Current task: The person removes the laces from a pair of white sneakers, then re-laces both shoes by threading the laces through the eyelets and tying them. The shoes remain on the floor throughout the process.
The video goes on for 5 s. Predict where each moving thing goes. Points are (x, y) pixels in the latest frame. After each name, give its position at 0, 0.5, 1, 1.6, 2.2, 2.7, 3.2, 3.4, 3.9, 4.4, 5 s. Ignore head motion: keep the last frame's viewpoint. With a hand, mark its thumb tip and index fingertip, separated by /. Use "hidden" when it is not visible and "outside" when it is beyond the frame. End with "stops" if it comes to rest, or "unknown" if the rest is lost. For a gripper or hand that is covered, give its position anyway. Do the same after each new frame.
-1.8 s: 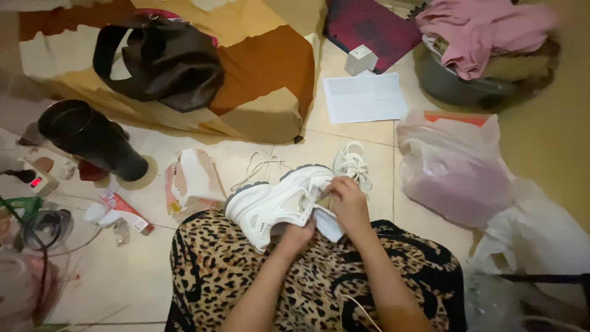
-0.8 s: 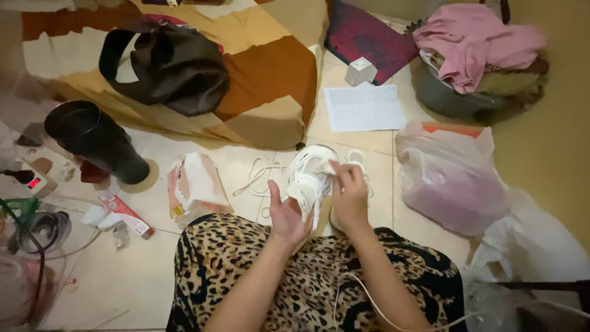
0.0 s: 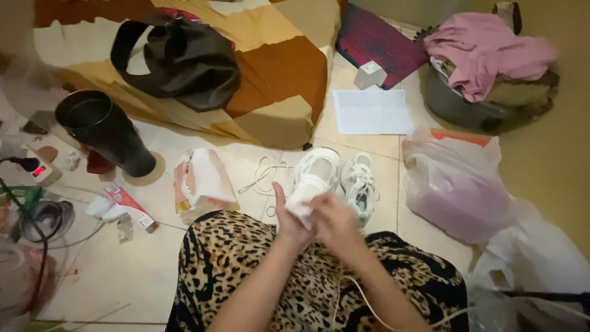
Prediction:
white sneaker without laces: (312, 183) (311, 186) (303, 191) (306, 193) (308, 193) (305, 194) (298, 194) (291, 194) (288, 189) (280, 197) (278, 200)
crumpled white wipe: (304, 209) (318, 224) (315, 193) (325, 169) (327, 151) (323, 224) (314, 225) (312, 258) (312, 215) (303, 196) (313, 186)
left hand: (272, 185)/(319, 180) (268, 184)/(309, 178) (254, 183)/(290, 170) (255, 182)/(294, 170) (259, 182)/(296, 171) (258, 183)/(293, 171) (250, 186)/(283, 170) (242, 187)/(280, 168) (246, 190)/(278, 175) (261, 192)/(280, 179) (284, 188)/(303, 185)
right hand: (315, 214)/(304, 203) (325, 230)/(316, 219) (325, 194)/(318, 184) (330, 179)/(332, 173) (333, 164)/(336, 157) (326, 229)/(329, 224) (316, 230)/(324, 227) (317, 259)/(320, 251) (316, 219)/(317, 213) (312, 203)/(313, 195) (319, 195)/(317, 183)

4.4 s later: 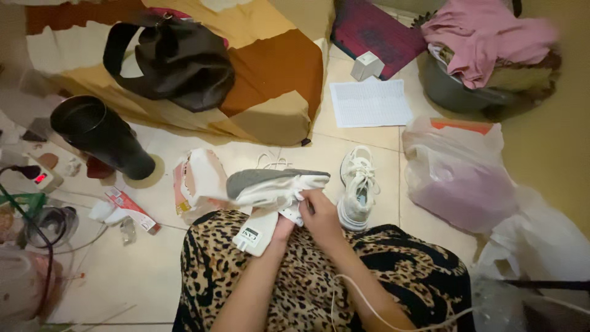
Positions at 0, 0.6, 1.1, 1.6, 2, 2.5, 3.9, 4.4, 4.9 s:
white sneaker without laces: (275, 196) (273, 199) (276, 203) (275, 202) (303, 211) (305, 212) (316, 222) stops
crumpled white wipe: (297, 194) (307, 184) (316, 179) (334, 176) (367, 183) (317, 226) (324, 217) (315, 174) (334, 219)
left hand: (256, 192)/(274, 178) (278, 186)/(298, 183) (288, 186)/(306, 188) (287, 187)/(304, 196) (314, 216)/(294, 229) (304, 206)/(299, 223) (314, 241)/(321, 227) (324, 248)/(322, 243) (327, 248)/(325, 242)
right hand: (306, 201)/(307, 192) (314, 192)/(310, 179) (317, 185)/(319, 171) (346, 179)/(340, 165) (381, 180)/(374, 175) (322, 234)/(321, 224) (328, 207)/(321, 205) (328, 182)/(321, 170) (334, 206)/(331, 197)

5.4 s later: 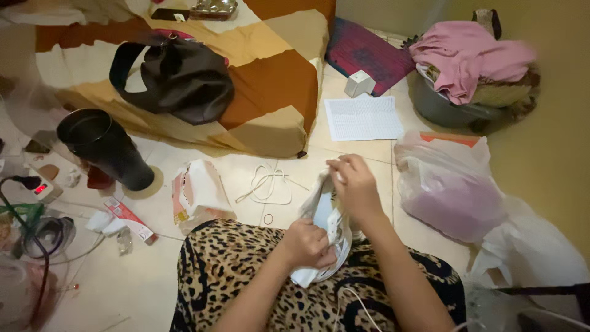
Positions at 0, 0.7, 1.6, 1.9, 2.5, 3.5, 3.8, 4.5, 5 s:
white sneaker without laces: (324, 227) (315, 186) (329, 184) (329, 182) (324, 188) (306, 220) (293, 215) (292, 221) (296, 222)
crumpled white wipe: (335, 172) (314, 197) (312, 194) (308, 191) (340, 175) (310, 220) (316, 207) (302, 208) (306, 205)
left hand: (331, 246)/(317, 246) (294, 189)/(309, 187) (298, 192)/(313, 188) (297, 188)/(310, 188) (296, 192)/(311, 185) (293, 194)/(299, 205) (266, 189)/(273, 200) (267, 192)/(274, 205) (276, 192)/(281, 205)
right hand: (330, 170)/(328, 160) (315, 202)/(312, 193) (326, 201)/(318, 187) (320, 202)/(312, 190) (339, 185)/(334, 174) (321, 224)/(318, 220) (319, 204)/(317, 201) (311, 204)/(306, 200) (312, 201)/(308, 194)

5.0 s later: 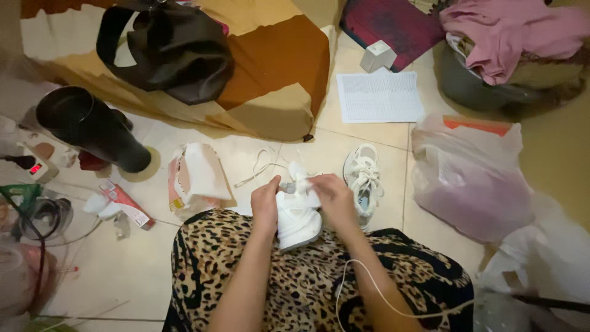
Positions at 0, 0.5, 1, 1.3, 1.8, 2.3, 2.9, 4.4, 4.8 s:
white sneaker without laces: (298, 210) (298, 211) (300, 207) (305, 183) (306, 183) (302, 187) (300, 165) (311, 177) (312, 179)
crumpled white wipe: (309, 193) (303, 186) (324, 179) (342, 179) (325, 203) (325, 178) hidden hidden hidden
left hand: (277, 177)/(282, 190) (281, 177)/(285, 191) (280, 177)/(286, 189) (310, 197)/(302, 210) (309, 196)/(299, 209) (313, 196)/(304, 182) (297, 181)/(293, 171) (303, 184)/(298, 178) (305, 184)/(298, 177)
right hand: (316, 189)/(311, 181) (312, 183)/(306, 178) (333, 175)/(329, 171) (336, 185)/(340, 173) (327, 207)/(324, 206) (328, 178)/(331, 176) (307, 173)/(310, 170) (313, 190)/(312, 187) (314, 173)/(311, 169)

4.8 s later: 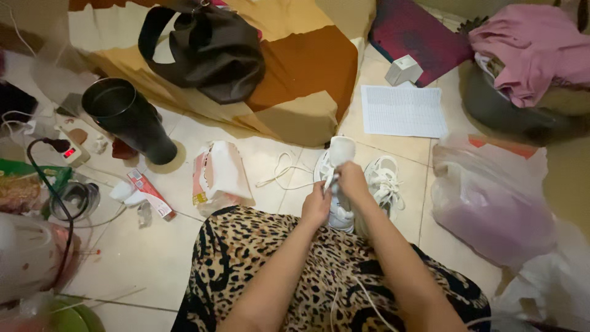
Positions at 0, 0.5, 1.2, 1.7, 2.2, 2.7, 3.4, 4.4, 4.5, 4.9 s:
white sneaker without laces: (336, 186) (338, 187) (340, 187) (342, 188) (341, 190) (344, 193) (345, 196) (350, 189) (353, 189) (353, 178)
crumpled white wipe: hidden hidden hidden (357, 156) (353, 186) (351, 204) (346, 189) (355, 188) (369, 168) (334, 194)
left hand: (329, 190)/(322, 183) (331, 190)/(323, 183) (332, 191)/(325, 186) (338, 196)/(322, 185) (325, 190)/(322, 186) (337, 194)/(329, 190) (344, 213)/(323, 209) (351, 208)/(328, 185) (351, 210)/(329, 185) (343, 202)/(325, 179)
right hand: (337, 181)/(335, 177) (344, 207)/(342, 207) (343, 209)/(339, 207) (353, 158)/(359, 155) (356, 191)/(358, 185) (356, 207)/(358, 199) (355, 183)/(349, 179) (365, 196)/(358, 185) (377, 172)/(373, 162) (349, 202)/(337, 192)

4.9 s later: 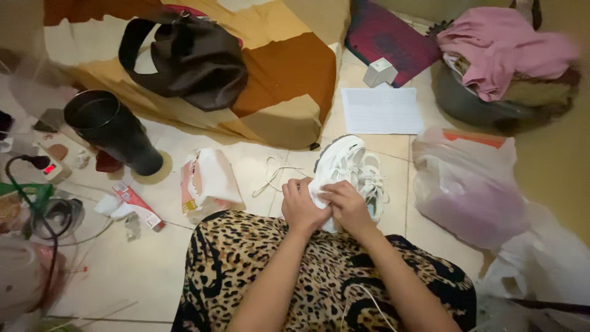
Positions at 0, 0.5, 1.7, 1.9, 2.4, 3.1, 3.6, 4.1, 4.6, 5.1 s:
white sneaker without laces: (336, 176) (340, 173) (326, 166) (322, 166) (323, 164) (309, 163) (302, 158) (308, 164) (312, 168) (325, 189)
crumpled white wipe: (320, 193) (327, 184) (322, 184) (337, 163) (330, 166) (326, 141) (302, 209) (309, 206) (314, 189) (357, 128)
left hand: (329, 200)/(310, 179) (333, 203)/(313, 179) (324, 194)/(299, 176) (318, 192)/(299, 176) (305, 190)/(298, 167) (286, 176)/(307, 165) (281, 176)/(307, 164) (286, 181)/(310, 168) (287, 181)/(312, 168) (302, 189)/(328, 180)
right hand: (335, 200)/(322, 191) (337, 192)/(327, 181) (335, 198)/(324, 189) (352, 177)/(340, 166) (346, 171)/(336, 165) (332, 152)/(337, 130) (314, 210)/(304, 199) (317, 212)/(308, 203) (318, 203)/(313, 191) (366, 139)/(365, 124)

